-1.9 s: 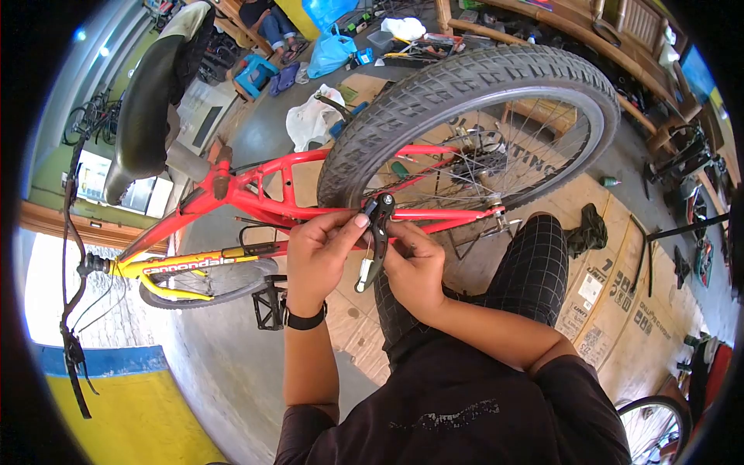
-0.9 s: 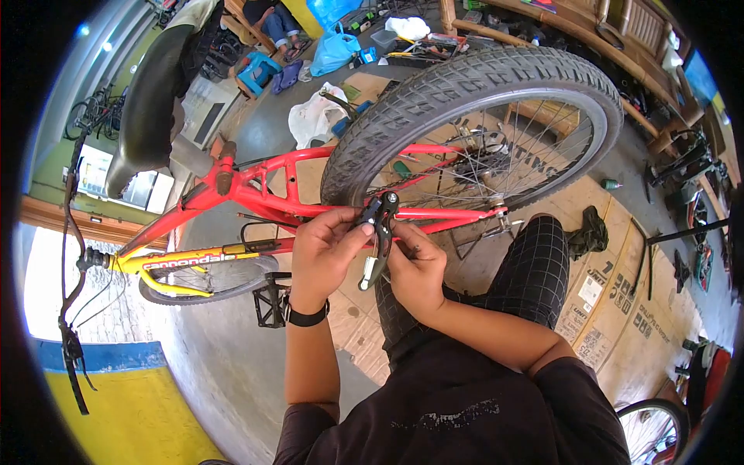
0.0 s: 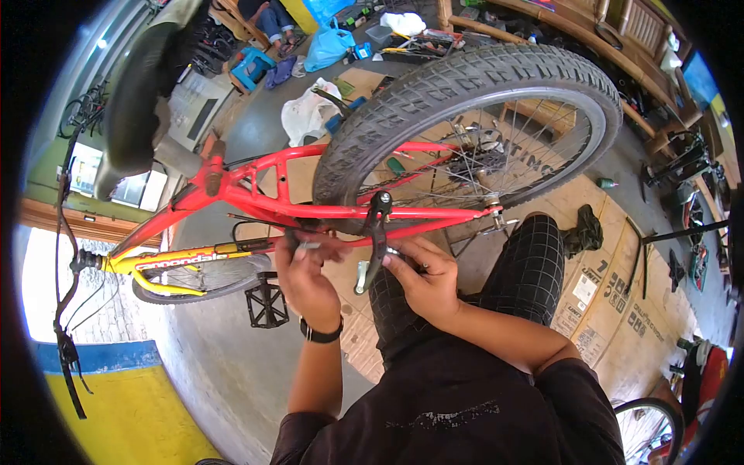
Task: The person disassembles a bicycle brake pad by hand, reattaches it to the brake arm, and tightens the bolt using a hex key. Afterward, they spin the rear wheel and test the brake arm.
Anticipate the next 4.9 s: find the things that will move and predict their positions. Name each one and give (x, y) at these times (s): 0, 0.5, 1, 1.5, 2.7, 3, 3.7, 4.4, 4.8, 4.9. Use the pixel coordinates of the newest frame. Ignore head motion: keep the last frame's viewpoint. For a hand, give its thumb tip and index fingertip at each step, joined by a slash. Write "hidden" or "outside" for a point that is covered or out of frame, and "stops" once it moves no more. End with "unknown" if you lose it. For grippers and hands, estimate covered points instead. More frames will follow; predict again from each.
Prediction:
black brake pad with metal stud: (298, 242) (416, 269) (426, 262) (431, 265) (433, 272) (434, 273) (429, 274) (413, 275) (406, 277) (404, 276)
L-shaped hex key: hidden hidden (476, 278) (474, 277) (481, 274) (479, 275) (473, 283) (457, 289) (445, 288) (446, 285)
left hand: (298, 247)/(311, 229) (412, 276)/(422, 266) (422, 270)/(433, 252) (429, 273)/(438, 254) (439, 286)/(441, 276) (440, 284)/(443, 274) (436, 281)/(440, 280) (420, 280)/(426, 284) (410, 281)/(415, 285) (407, 283)/(411, 284)
right hand: (386, 259)/(388, 242) (443, 281)/(442, 264) (450, 278)/(449, 262) (450, 278)/(446, 260) (451, 281)/(446, 262) (451, 283)/(450, 268) (450, 284)/(445, 270) (436, 287)/(428, 272) (427, 288)/(419, 272) (423, 287)/(416, 270)

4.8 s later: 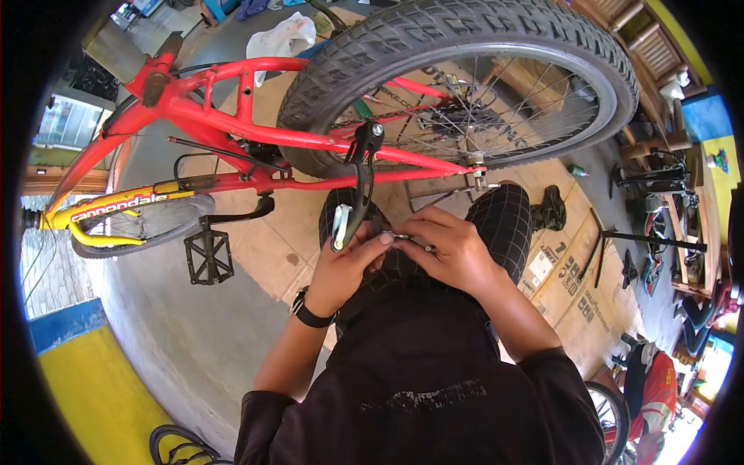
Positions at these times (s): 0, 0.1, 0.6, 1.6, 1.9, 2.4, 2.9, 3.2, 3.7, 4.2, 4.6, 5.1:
black brake pad with metal stud: (381, 231) (380, 230) (372, 228) (330, 142) (342, 136) (353, 138) (349, 147) (343, 149) (340, 149) (334, 150) (337, 150) (341, 149)
black brake arm: (364, 181) (364, 181) (364, 181) (363, 180) (364, 181) (370, 182) (373, 183) (375, 183) (383, 182) stops
L-shaped hex key: (429, 249) (430, 246) (428, 254) hidden hidden hidden hidden hidden hidden hidden hidden (388, 231)
left hand: (385, 237)/(389, 242) (383, 238)/(385, 239) (376, 243)/(371, 233) (334, 157)/(321, 140) (348, 156)/(319, 153) (349, 151)/(350, 118) (339, 165)/(347, 129) (332, 166)/(341, 136) (330, 161)/(340, 133) (324, 164)/(336, 135) (329, 167)/(340, 137) (333, 165)/(340, 132)
right hand: (406, 246)/(400, 227) (402, 245)/(397, 225) (388, 250)/(388, 227) (356, 187)/(359, 167) (353, 182)/(354, 164) (351, 181)/(350, 160) (349, 183)/(350, 159) (355, 185)/(359, 159) (351, 184)/(355, 158) (353, 185)/(359, 155) (365, 190)/(364, 162) (372, 184)/(356, 170)

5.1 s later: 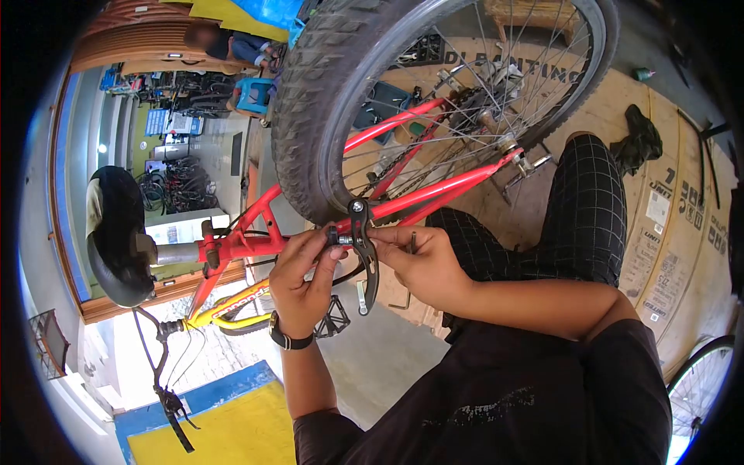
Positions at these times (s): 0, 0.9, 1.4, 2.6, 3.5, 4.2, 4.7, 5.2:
black brake pad with metal stud: (336, 237) (336, 237) (335, 237) (333, 238) (330, 235) (320, 238) (287, 227) (295, 227)
black brake arm: (367, 252) (367, 253) (368, 251) (367, 251) (365, 250) (357, 250) (320, 246) (321, 255)
L-shaped hex key: (410, 277) (411, 293) (418, 288) (400, 242) (397, 239) (378, 242) (349, 185) (342, 190)
left hand: (337, 250)/(327, 227) (337, 251)/(328, 228) (337, 249)/(329, 227) (337, 251)/(327, 228) (334, 249)/(325, 224) (382, 287)/(313, 242) (305, 268)/(302, 248) (301, 285)/(287, 251)
right hand: (376, 247)/(365, 239) (375, 240)/(368, 255) (380, 231)/(373, 253) (382, 250)/(385, 241) (390, 251)/(390, 246) (381, 253)/(384, 252) (328, 219)/(341, 190) (324, 217)/(336, 204)

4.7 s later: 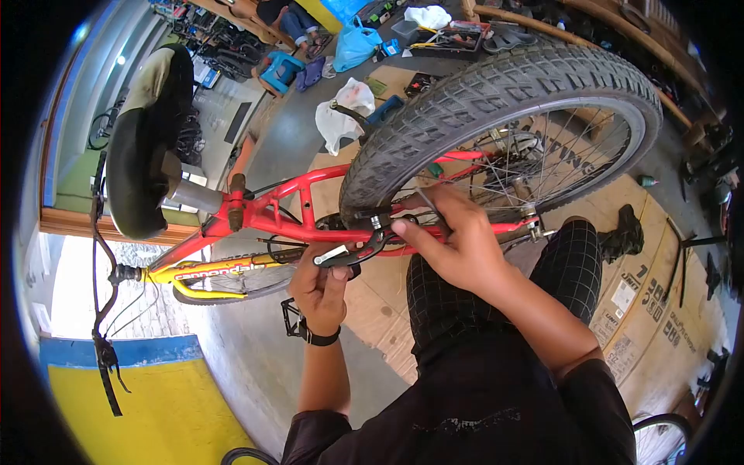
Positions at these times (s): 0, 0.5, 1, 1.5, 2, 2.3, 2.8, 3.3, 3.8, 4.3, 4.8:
L-shaped hex key: (428, 202) (404, 202) (417, 200) (418, 204) (413, 204) (415, 202) (428, 193) (417, 298) (398, 309) (397, 289) (423, 213)
left hand: (342, 264)/(338, 242) (333, 280)/(325, 240) (389, 277)/(346, 246) (366, 267)/(359, 256) (358, 296)/(333, 269) (349, 288)/(285, 239) (325, 258)/(303, 227) (325, 254)/(310, 231) (324, 253)/(311, 236) (325, 253)/(310, 235) (323, 260)/(308, 236)
right hand: (397, 225)/(415, 204) (379, 221)/(390, 212) (386, 216)/(394, 208) (386, 220)/(394, 214) (383, 222)/(394, 212) (386, 221)/(399, 212) (395, 210)/(409, 202) (403, 258)/(381, 275) (395, 256)/(367, 262) (388, 299)/(386, 286) (391, 243)/(397, 207)

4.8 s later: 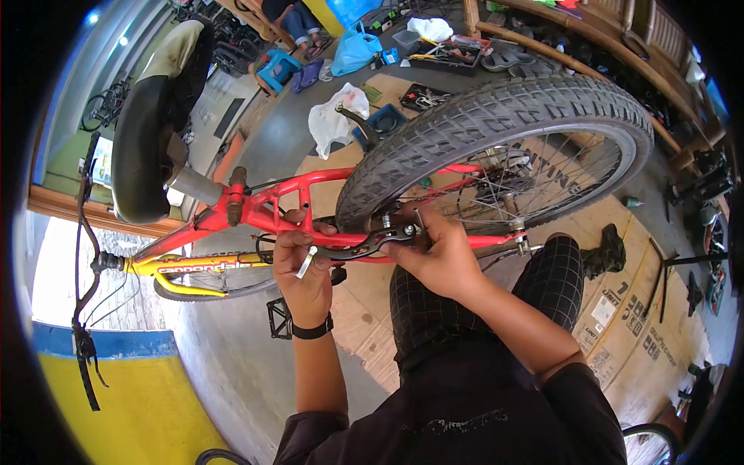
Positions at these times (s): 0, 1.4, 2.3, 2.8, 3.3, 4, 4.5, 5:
black brake arm: (366, 246) (364, 233) stops
left hand: (322, 261)/(307, 236) (314, 229)/(294, 221) (312, 231)/(293, 226) (307, 227)/(318, 219) (311, 223)/(328, 217) (303, 227)/(326, 219) stops
right hand: (388, 249)/(396, 214) (390, 240)/(405, 195) stops

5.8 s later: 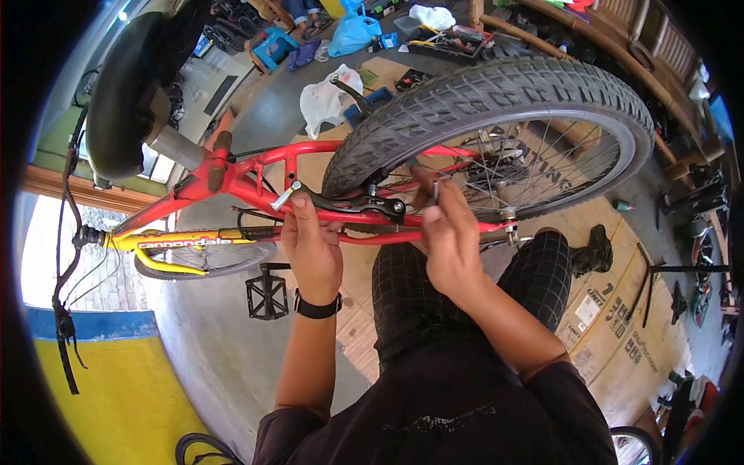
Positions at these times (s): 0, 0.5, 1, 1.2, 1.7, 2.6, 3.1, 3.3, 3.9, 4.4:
L-shaped hex key: (436, 193) (389, 296) (382, 288) (382, 284) (383, 293) (337, 202) (347, 186) (355, 188) (318, 197) (346, 199)
left hand: (288, 200)/(313, 200) (288, 198)/(317, 195) (286, 197)/(320, 195) (287, 199)/(320, 200) (292, 198)/(315, 191) (307, 194)/(320, 191) (302, 195)/(319, 190) (299, 195)/(320, 188) (290, 198)/(315, 197) (288, 198)/(316, 196)
right hand: (417, 210)/(415, 179) (372, 251)/(366, 253) (367, 238)/(362, 235) (372, 236)/(369, 238) (394, 269)/(398, 254) (333, 209)/(345, 187) (351, 224)/(366, 174) (361, 234)/(410, 173) (360, 232)/(409, 184) (361, 232)/(399, 169)

